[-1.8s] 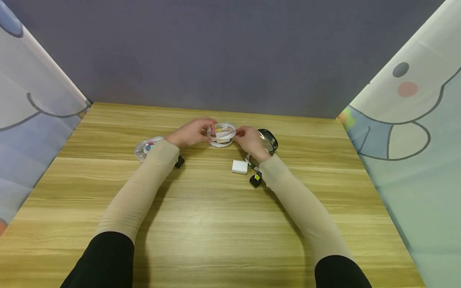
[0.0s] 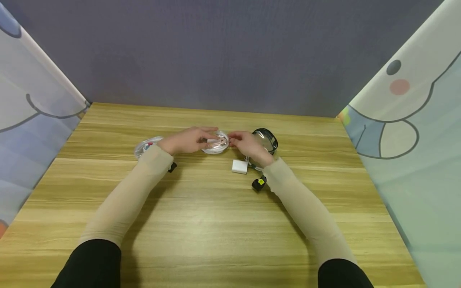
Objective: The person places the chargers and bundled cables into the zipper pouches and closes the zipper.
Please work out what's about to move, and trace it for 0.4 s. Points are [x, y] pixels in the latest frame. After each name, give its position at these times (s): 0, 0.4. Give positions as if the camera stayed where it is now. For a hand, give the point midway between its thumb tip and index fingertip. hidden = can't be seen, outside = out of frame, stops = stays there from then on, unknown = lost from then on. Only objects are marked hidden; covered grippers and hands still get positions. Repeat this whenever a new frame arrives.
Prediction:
left hand: [213, 142] [208, 151]

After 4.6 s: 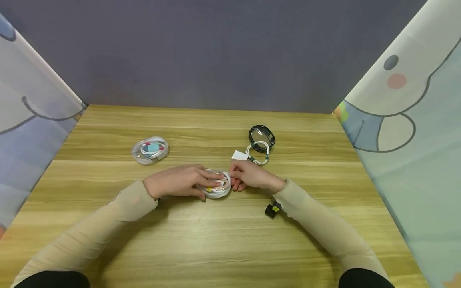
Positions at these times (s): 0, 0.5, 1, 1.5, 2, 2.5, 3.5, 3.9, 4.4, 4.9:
clear oval pouch with white zipper: [216, 184] [216, 185] [216, 183] [218, 179] [218, 179] [217, 179] [218, 175] [216, 176] [217, 177] [217, 180]
white charger: [219, 185] [218, 184] [218, 182] [220, 178] [219, 178] [219, 178] [219, 174] [217, 175] [217, 178] [217, 181]
coiled pink cable with yellow ties: [215, 185] [215, 185] [216, 183] [218, 178] [217, 178] [217, 179] [219, 175] [216, 176] [217, 178] [217, 181]
left hand: [211, 195] [208, 193] [208, 189] [212, 185] [216, 186] [211, 187] [215, 182] [210, 175] [217, 186] [213, 184]
right hand: [229, 178] [233, 184] [234, 192] [233, 191] [230, 189] [233, 182] [228, 189] [231, 177] stops

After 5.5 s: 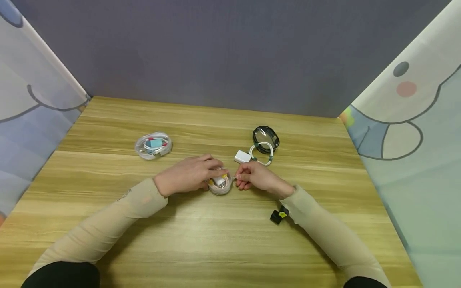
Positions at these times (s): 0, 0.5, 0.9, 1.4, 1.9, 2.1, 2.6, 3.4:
clear oval pouch with white zipper: [220, 179] [222, 179] [223, 177] [220, 177] [222, 179] [222, 179] [221, 178] [211, 168]
white charger: [220, 180] [221, 179] [222, 177] [220, 176] [222, 178] [222, 177] [222, 177] [212, 167]
coiled pink cable with yellow ties: [220, 180] [222, 179] [222, 177] [220, 176] [222, 178] [222, 178] [222, 177] [212, 167]
right hand: [235, 180] [236, 188] [233, 194] [238, 177] [241, 181] [241, 183] [238, 186] [245, 172]

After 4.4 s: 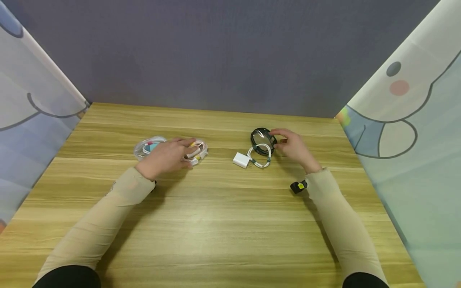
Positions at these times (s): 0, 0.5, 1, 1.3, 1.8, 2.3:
left hand: [191, 159] [189, 155] [190, 154] [202, 150] [238, 146] [251, 149]

